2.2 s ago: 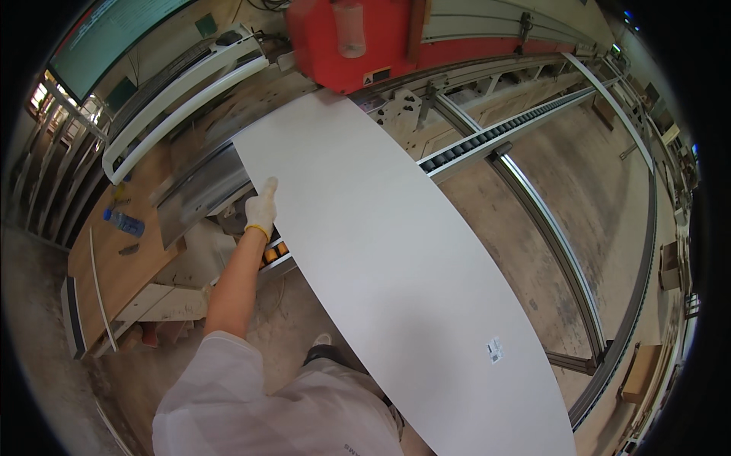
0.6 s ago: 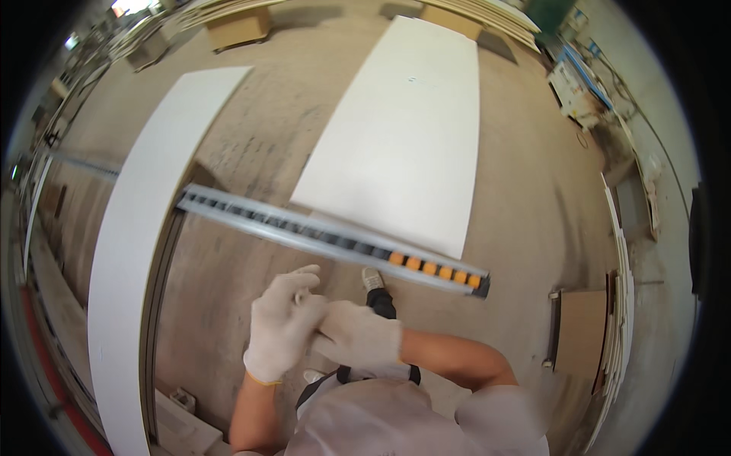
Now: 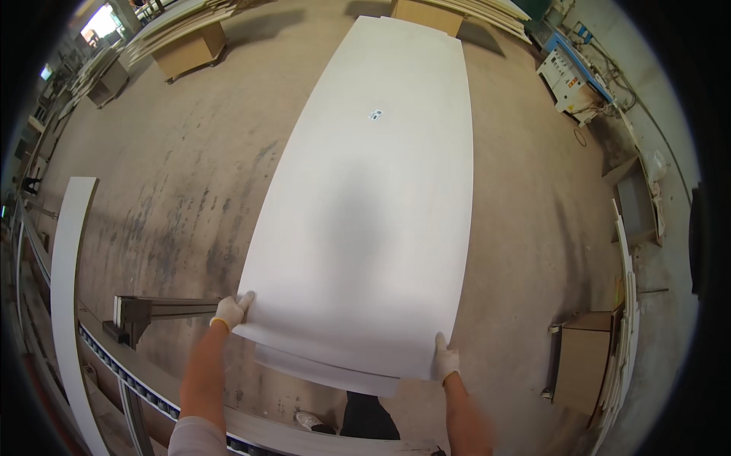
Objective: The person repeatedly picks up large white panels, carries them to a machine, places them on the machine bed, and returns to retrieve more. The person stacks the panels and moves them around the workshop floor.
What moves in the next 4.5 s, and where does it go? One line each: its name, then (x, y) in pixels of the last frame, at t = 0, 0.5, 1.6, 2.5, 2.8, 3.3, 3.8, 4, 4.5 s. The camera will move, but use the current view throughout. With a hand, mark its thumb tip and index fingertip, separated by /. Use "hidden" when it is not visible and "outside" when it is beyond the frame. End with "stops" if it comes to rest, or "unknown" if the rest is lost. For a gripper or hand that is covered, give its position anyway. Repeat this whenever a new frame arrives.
wide white panel with label: (371, 188) (356, 215) outside outside outside outside outside outside outside
left hand: (246, 293)/(237, 309) (222, 307)/(211, 329) outside outside outside outside outside outside outside
right hand: (436, 335)/(441, 350) (471, 353)/(476, 365) outside outside outside outside outside outside outside

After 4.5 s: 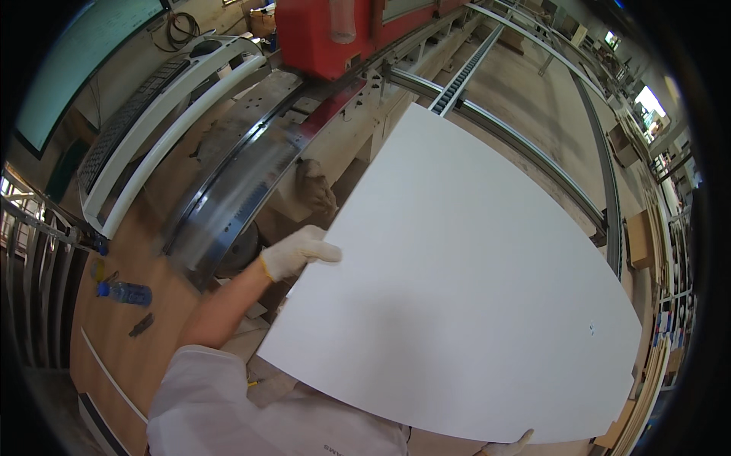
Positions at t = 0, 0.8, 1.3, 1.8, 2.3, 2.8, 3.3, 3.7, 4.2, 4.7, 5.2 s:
wide white panel with label: (457, 285) (416, 278) (503, 323) (489, 321) (515, 325) (518, 303) (544, 261) (562, 242) (563, 205) (555, 72) (555, 72)
long white panel with label: (623, 395) (623, 395) (623, 395) (623, 395) (623, 395) (623, 395) (623, 395) (623, 395) (623, 395) (577, 361) (571, 374)
left hand: (338, 254)/(335, 263) (156, 244)/(159, 249) (265, 378)/(263, 372) (419, 385)/(411, 392) (381, 355)/(361, 363) (390, 339)/(378, 356) (436, 268)/(415, 287) (440, 206)/(435, 231) (462, 163)/(450, 173) (593, 309)/(588, 307) (601, 337)/(595, 329)
right hand: (534, 431)/(533, 418) (432, 418)/(411, 403) (581, 403)/(584, 399) (599, 418)/(593, 424) (607, 392)/(601, 394) (611, 385)/(605, 388) (613, 377)/(608, 381) (615, 347)/(616, 349) (577, 381)/(574, 378) (528, 363)/(515, 363) (523, 394)/(507, 393)

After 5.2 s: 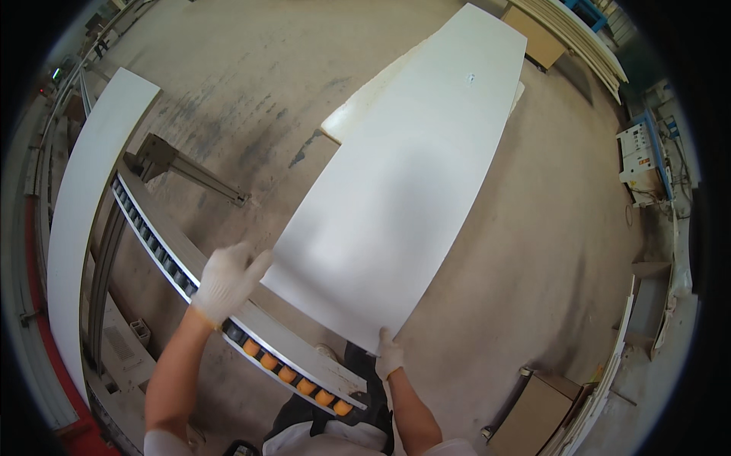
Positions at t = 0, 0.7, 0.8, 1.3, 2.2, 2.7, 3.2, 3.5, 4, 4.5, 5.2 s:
long white panel with label: (405, 182) (418, 178) (417, 184) (355, 212) (163, 418) (196, 422) (161, 455) (180, 420) (159, 452) outside outside
left hand: (266, 258)/(252, 268) (307, 227)/(280, 240) (307, 224)/(279, 236) (311, 203)/(295, 207) (145, 311)/(148, 304) (118, 336)/(126, 331) (219, 441)/(232, 433) (233, 443)/(240, 426) outside/(198, 455) outside outside
right hand: (383, 327)/(378, 337) (421, 320)/(418, 324) (425, 321)/(419, 328) (480, 318)/(471, 329) outside outside outside (302, 447)/(294, 417) (272, 445)/(261, 427) outside/(303, 431) outside

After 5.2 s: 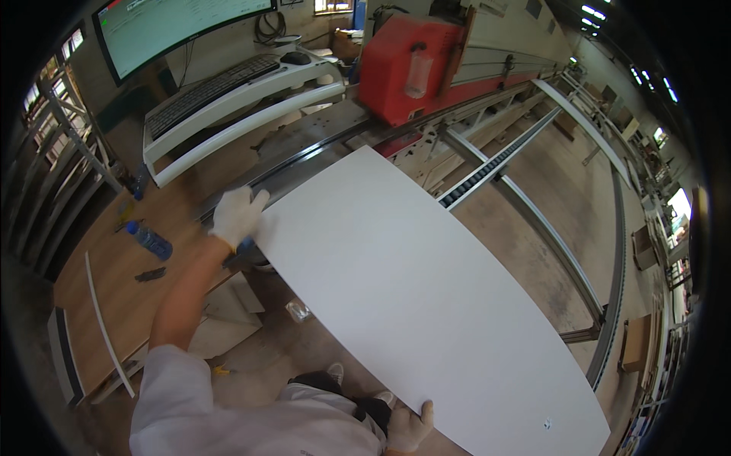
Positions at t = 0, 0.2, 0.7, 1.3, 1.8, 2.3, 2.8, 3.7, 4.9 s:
long white panel with label: (423, 308) (427, 310) (433, 323) (429, 303) (433, 279) (477, 246) (529, 266) (568, 223) (568, 223)
left hand: (268, 199)/(251, 209) (275, 250)/(257, 267) (292, 245)/(285, 256) (284, 228)/(272, 252) (303, 214)/(294, 237) (357, 178)/(344, 202) (352, 162)/(338, 181) outside outside
right hand: (433, 404)/(426, 387) (394, 386)/(389, 375) outside (518, 455)/(519, 450) (548, 418)/(545, 414) (568, 386)/(563, 382) (571, 363)/(561, 362) outside outside

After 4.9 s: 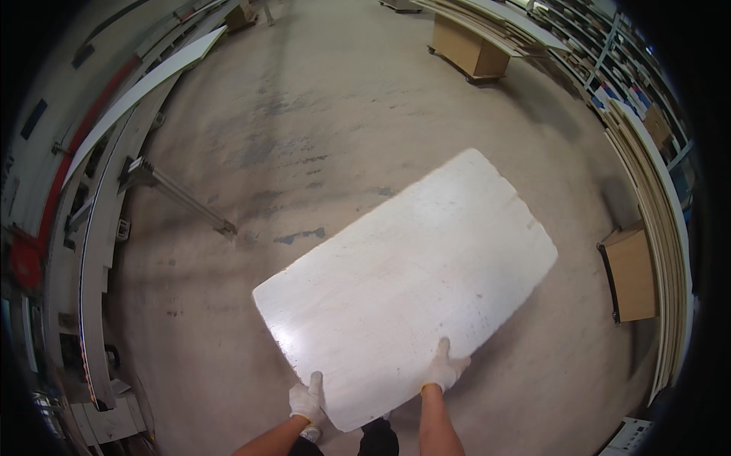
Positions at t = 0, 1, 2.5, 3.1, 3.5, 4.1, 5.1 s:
wheeled cart with worn white top: (405, 285) (371, 80) (315, 16) (303, 11) (301, 8) outside outside
left hand: (319, 373)/(306, 385) (296, 156)/(291, 184) (293, 35)/(295, 41) (296, 21)/(297, 25) (291, 20)/(293, 23) (275, 13)/(278, 19) (262, 7)/(264, 11)
right hand: (443, 341)/(465, 355) (430, 145)/(437, 159) (351, 18)/(358, 24) (331, 14)/(339, 16) (331, 10)/(340, 13) (319, 1)/(323, 3) outside

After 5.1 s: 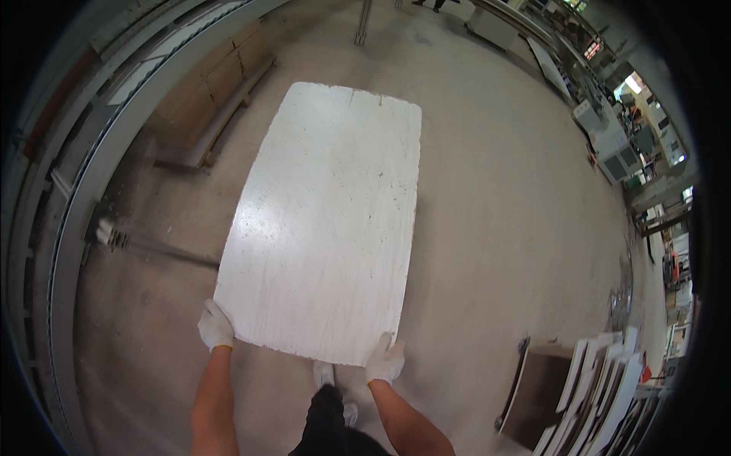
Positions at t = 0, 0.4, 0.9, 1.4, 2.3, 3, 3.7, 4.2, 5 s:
wheeled cart with worn white top: (326, 217) (358, 127) (375, 107) (381, 84) (335, 59) (298, 46) (274, 80) (275, 42) (275, 42)
left hand: (208, 299)/(213, 312) (245, 191)/(240, 212) (281, 138)/(274, 153) (294, 118)/(291, 134) (281, 120)/(281, 132) (276, 106)/(276, 115) (272, 128)/(266, 136) (380, 22)/(379, 26) outside
right hand: (387, 333)/(391, 344) (408, 230)/(411, 243) (414, 181)/(421, 191) (423, 149)/(429, 162) (396, 103)/(405, 112) (358, 58)/(367, 65) (406, 103)/(412, 107) (411, 31)/(412, 39) outside

